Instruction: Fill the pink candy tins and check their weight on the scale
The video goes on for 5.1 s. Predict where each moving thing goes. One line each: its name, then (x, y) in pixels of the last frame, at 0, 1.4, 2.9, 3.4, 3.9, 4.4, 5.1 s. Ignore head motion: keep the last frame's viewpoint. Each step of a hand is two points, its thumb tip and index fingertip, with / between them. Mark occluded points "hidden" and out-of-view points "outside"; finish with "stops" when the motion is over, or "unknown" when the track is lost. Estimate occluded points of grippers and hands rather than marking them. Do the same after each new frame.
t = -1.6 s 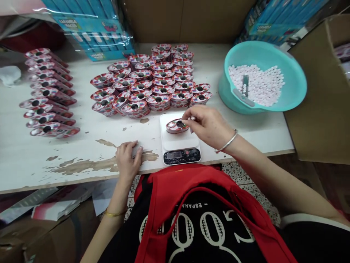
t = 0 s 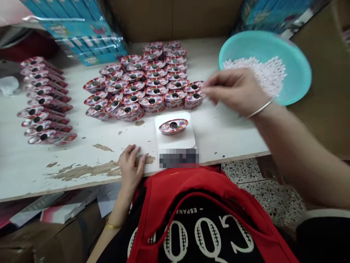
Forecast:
pink candy tin: (173, 127) (173, 127) (175, 126) (174, 127) (98, 133) (101, 124) (101, 124)
pink candy tin: (50, 138) (50, 138) (50, 138) (50, 138) (50, 138) (45, 140) (175, 128)
left hand: (143, 155)/(140, 147) (144, 155)/(141, 147) (170, 131)/(173, 117) (170, 135)/(171, 120) (95, 137)/(86, 124) (46, 147)/(45, 143) (176, 133)/(173, 112)

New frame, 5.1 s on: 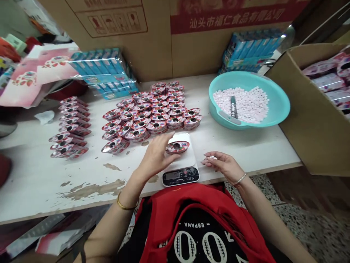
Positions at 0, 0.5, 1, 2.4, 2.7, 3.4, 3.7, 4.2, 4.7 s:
left hand: (178, 153)/(175, 135) (142, 171)/(139, 165) (148, 169)/(145, 159) (158, 162)/(158, 155) (153, 168)/(153, 161) (154, 171)/(154, 165) (154, 171)/(154, 166) (154, 170)/(154, 165) (163, 162)/(163, 153)
right hand: (206, 156)/(205, 155) (188, 146)/(193, 149) (172, 140)/(173, 140) (239, 116)/(240, 116) (241, 102)/(238, 104) (178, 141)/(172, 143) (191, 129)/(190, 125) (189, 140)/(190, 136) (180, 138)/(178, 135)

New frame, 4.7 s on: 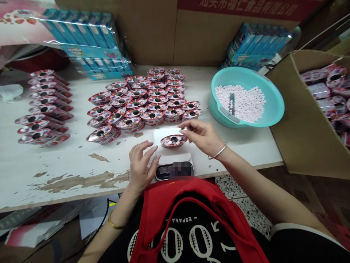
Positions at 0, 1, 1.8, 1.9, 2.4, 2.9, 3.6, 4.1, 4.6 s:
pink candy tin: (174, 141) (176, 141) (126, 140) (122, 138) stops
pink candy tin: (42, 138) (42, 138) (42, 138) (42, 138) (36, 136) (173, 140) stops
left hand: (158, 156)/(159, 147) (178, 148)/(174, 128) (123, 145)/(119, 133) (107, 142)/(96, 129) (39, 141)/(36, 141) (177, 145)/(174, 131) (158, 155)/(157, 140) (176, 151)/(175, 140) (141, 159)/(141, 154)
right hand: (180, 131)/(177, 129) (203, 144)/(199, 142) (191, 148)/(189, 146) (189, 149)/(187, 146) (187, 151)/(186, 148) (196, 151)/(193, 151) (181, 127)/(176, 126) (237, 116)/(241, 113) (247, 101)/(247, 104)

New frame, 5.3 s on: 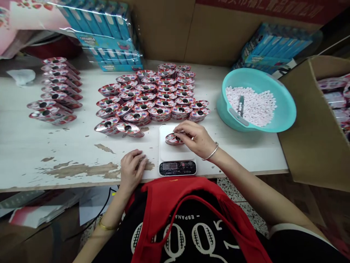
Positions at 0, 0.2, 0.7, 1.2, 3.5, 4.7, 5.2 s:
left hand: (145, 160)/(145, 156) (145, 160)/(145, 156) (146, 157)/(147, 152) (156, 130)/(159, 128) (143, 158)/(143, 152) (144, 157)/(144, 151) (179, 144)/(178, 128)
right hand: (177, 133)/(174, 135) (179, 134)/(177, 140) (177, 135)/(173, 138) (206, 138)/(203, 139) (231, 106)/(232, 103) (215, 139)/(215, 139) (206, 144)/(203, 141)

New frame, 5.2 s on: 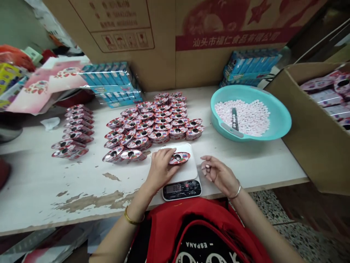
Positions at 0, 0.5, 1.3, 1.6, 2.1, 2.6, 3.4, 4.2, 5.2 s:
pink candy tin: (179, 159) (181, 160) (123, 168) (123, 164) stops
pink candy tin: (68, 152) (68, 152) (68, 152) (62, 155) (134, 150) (172, 158) stops
left hand: (180, 164)/(177, 150) (178, 162)/(179, 153) (120, 171)/(109, 159) (68, 153)/(63, 153) (133, 155)/(125, 144) (172, 164)/(169, 151) (151, 182)/(152, 177) (183, 165)/(184, 147) (149, 181)/(148, 170)
right hand: (206, 162)/(203, 159) (187, 157)/(184, 161) (187, 168)/(186, 164) (196, 168)/(196, 161) (200, 165)/(200, 163) (207, 166)/(208, 169) (174, 154)/(176, 153) (239, 123)/(245, 119) (240, 132)/(239, 127)

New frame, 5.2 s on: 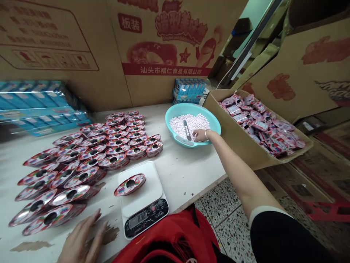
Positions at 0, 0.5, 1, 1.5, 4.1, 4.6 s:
left hand: (105, 226)/(103, 211) (109, 224)/(106, 212) (108, 225)/(106, 212) (109, 224)/(108, 212) outside outside
right hand: (194, 142)/(193, 138) (189, 135)/(191, 133) (136, 181)/(133, 184) (133, 174)/(130, 176) unknown

